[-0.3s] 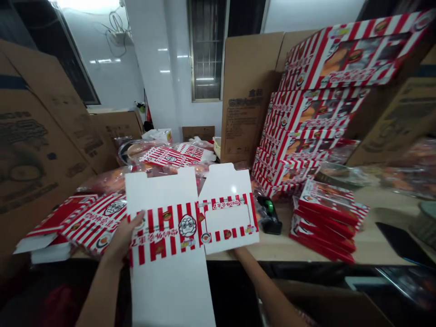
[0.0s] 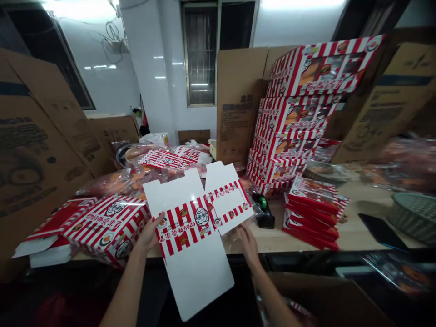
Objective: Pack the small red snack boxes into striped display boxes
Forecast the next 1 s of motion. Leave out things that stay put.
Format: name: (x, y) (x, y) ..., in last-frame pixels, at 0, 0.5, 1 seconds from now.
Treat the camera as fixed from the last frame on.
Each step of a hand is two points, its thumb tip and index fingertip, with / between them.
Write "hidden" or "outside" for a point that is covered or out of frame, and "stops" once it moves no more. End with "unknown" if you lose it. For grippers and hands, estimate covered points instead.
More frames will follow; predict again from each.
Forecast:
single striped display box blank with window: (196, 225) (222, 248) (238, 213)
left hand: (168, 215)/(169, 209) (158, 326)/(185, 276) (232, 300)/(248, 284)
right hand: (240, 226)/(237, 219) (241, 218)/(241, 214) (238, 199)/(252, 177)

